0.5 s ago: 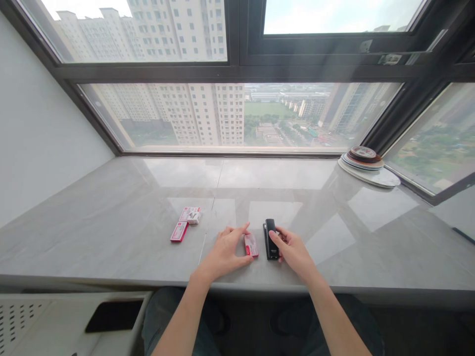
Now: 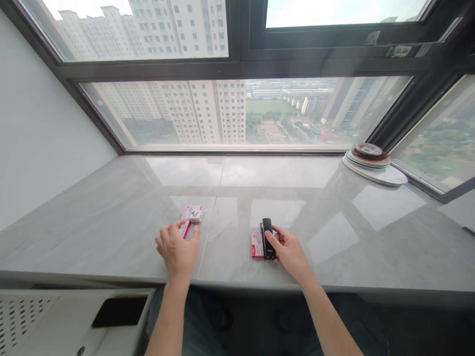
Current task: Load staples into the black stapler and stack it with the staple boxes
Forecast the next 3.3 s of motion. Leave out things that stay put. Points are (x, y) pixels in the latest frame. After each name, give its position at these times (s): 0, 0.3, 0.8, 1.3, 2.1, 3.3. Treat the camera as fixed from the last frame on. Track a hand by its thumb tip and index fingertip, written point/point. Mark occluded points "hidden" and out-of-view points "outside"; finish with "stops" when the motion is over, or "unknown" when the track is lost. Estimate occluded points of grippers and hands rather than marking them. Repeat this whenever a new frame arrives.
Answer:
red and white staple box: (183, 229) (199, 244) (253, 241) (259, 247) (256, 252) (256, 252)
red and white staple box: (186, 213) (186, 213) (186, 213) (186, 213) (187, 213) (254, 244)
left hand: (198, 228)/(189, 221) (205, 251)/(200, 231) (257, 251)/(252, 229) (267, 268)/(260, 244) (190, 217)/(191, 205) (199, 208)/(198, 207)
right hand: (269, 233)/(268, 227) (269, 233)/(268, 228) (270, 232)/(268, 228) (269, 233)/(267, 230) (266, 234)/(266, 229) (265, 258)/(275, 234)

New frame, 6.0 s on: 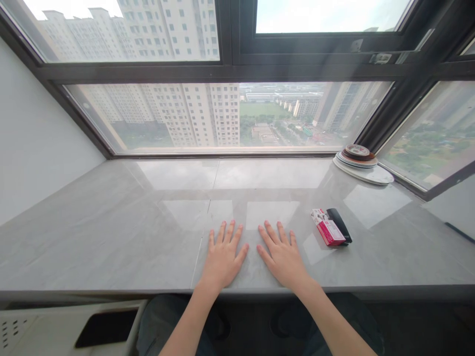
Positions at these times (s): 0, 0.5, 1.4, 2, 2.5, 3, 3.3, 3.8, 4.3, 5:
black stapler: (340, 225) (340, 225) (340, 225) (340, 225) (340, 225) (306, 227) (247, 226) (272, 237) (270, 235) (271, 240)
red and white staple box: (329, 238) (329, 238) (329, 238) (329, 238) (329, 238) (292, 240) (266, 237) (230, 234) stops
red and white staple box: (330, 235) (330, 235) (330, 235) (330, 235) (330, 235) (294, 236) (263, 231) (218, 224) (207, 217) (205, 216)
red and white staple box: (333, 230) (333, 230) (333, 230) (333, 230) (333, 230) (297, 232) (234, 229) (215, 221) (194, 223) (186, 234)
small white box: (319, 216) (319, 216) (319, 216) (319, 216) (319, 216) (290, 217) (236, 215) (234, 211) stops

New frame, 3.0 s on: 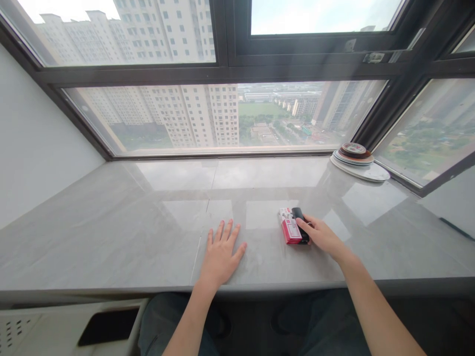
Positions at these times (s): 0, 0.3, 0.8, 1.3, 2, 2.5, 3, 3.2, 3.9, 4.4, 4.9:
black stapler: (301, 223) (244, 223) (268, 233) (266, 232) (267, 236) (239, 232) (260, 230) (259, 230) (259, 229) (258, 229) (262, 228)
red and white staple box: (289, 236) (264, 235) (228, 232) (228, 232) (230, 232) (243, 253) (246, 250) (247, 250) (244, 252) (243, 252) (238, 252)
red and white staple box: (290, 232) (260, 228) (217, 223) (205, 216) stops
red and white staple box: (293, 228) (232, 227) (213, 220) (193, 222) (185, 233) stops
small white box: (286, 215) (233, 213) (231, 209) stops
left hand: (244, 244)/(242, 226) (238, 226)/(232, 216) (220, 221)/(214, 212) (198, 221)/(194, 217) (235, 233)/(229, 223) (247, 260)/(248, 239) (239, 260)/(240, 247) (240, 260)/(241, 248) (237, 261)/(239, 249) (237, 260)/(238, 249) (237, 260)/(239, 241)
right hand: (304, 216)/(299, 213) (248, 219)/(245, 220) (269, 227)/(266, 229) (268, 227)/(266, 224) (267, 231)/(268, 226) (233, 233)/(234, 230) (295, 221)/(286, 223) (271, 238)/(269, 248) (246, 233)/(244, 238) (247, 229)/(245, 237) (232, 233)/(233, 236)

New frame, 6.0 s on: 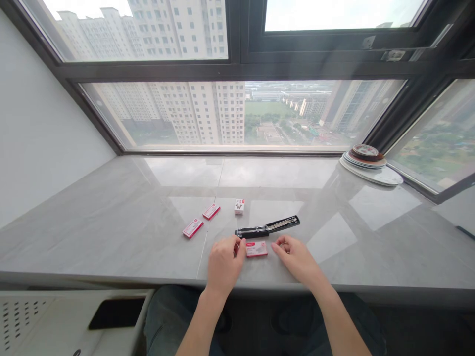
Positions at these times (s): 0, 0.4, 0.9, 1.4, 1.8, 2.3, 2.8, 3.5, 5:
black stapler: (267, 228) (262, 226) (248, 228) (251, 226) (259, 229) (271, 231) (273, 233) (232, 229) (202, 224)
red and white staple box: (256, 249) (258, 249) (256, 249) (204, 233) (212, 228) hidden hidden hidden (189, 232)
red and white staple box: (212, 212) (212, 212) (212, 212) (212, 212) (213, 210) (223, 205) (224, 204) (213, 215) (187, 215)
red and white staple box: (193, 228) (193, 228) (193, 228) (198, 230) hidden hidden hidden hidden (180, 231)
small white box: (239, 207) (239, 207) (239, 207) (239, 207) (239, 207) (239, 207) (239, 207) (223, 216) (194, 214)
left hand: (245, 243)/(245, 248) (248, 242)/(249, 236) (260, 253)/(259, 245) (208, 235)/(202, 234) (215, 228)/(214, 207) (236, 223)/(231, 205) (239, 218)/(232, 203) (224, 230)/(228, 218) (241, 242)/(246, 229)
right hand: (275, 243)/(278, 248) (275, 221)/(272, 217) (249, 228)/(251, 223) (254, 227)/(256, 224) (261, 227)/(258, 222) (272, 231)/(269, 235) (275, 232)/(273, 229) (232, 234)/(229, 229) (274, 238)/(269, 223)

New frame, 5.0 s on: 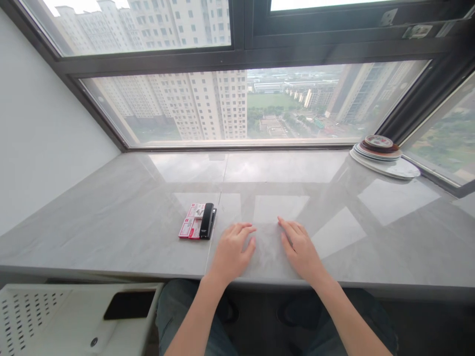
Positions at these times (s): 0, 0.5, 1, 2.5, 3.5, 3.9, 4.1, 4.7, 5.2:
black stapler: (208, 221) (208, 221) (208, 221) (208, 221) (208, 221) (208, 221) (208, 221) (258, 217) (270, 215)

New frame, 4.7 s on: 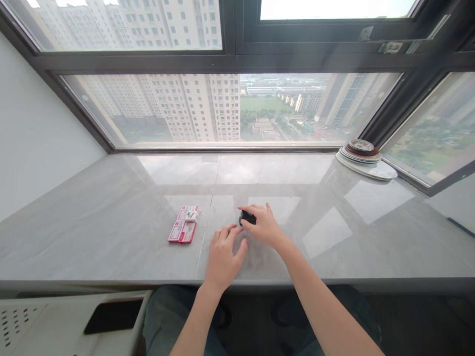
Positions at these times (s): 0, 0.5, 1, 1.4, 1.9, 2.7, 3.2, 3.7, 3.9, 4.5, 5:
black stapler: (249, 218) (260, 216) (267, 217) (267, 217) (267, 217) (267, 217) (267, 217) (267, 217) (267, 217) (274, 230) (273, 229)
red and white staple box: (188, 232) (188, 232) (190, 231) (235, 246) (258, 246) (255, 247) (266, 246) stops
silver strip of staples: hidden hidden hidden hidden hidden hidden hidden (247, 242) (246, 241) (253, 232) (254, 233)
left hand: (243, 240)/(245, 233) (249, 240)/(250, 223) (206, 239)/(197, 226) (229, 256)/(238, 245) (253, 255)/(255, 232) (252, 254)/(254, 233) (253, 244)/(251, 232) (253, 246)/(253, 239) (251, 242)/(253, 242) (253, 240)/(251, 232) (253, 240)/(250, 233)
right hand: (247, 219)/(239, 210) (272, 202)/(270, 196) (316, 234)/(304, 224) (265, 247)/(262, 244) (265, 240)/(271, 249) (263, 244)/(262, 248) (275, 252)/(273, 242) (269, 255)/(268, 247) (269, 258)/(268, 245) (259, 231)/(255, 231) (260, 232)/(263, 232)

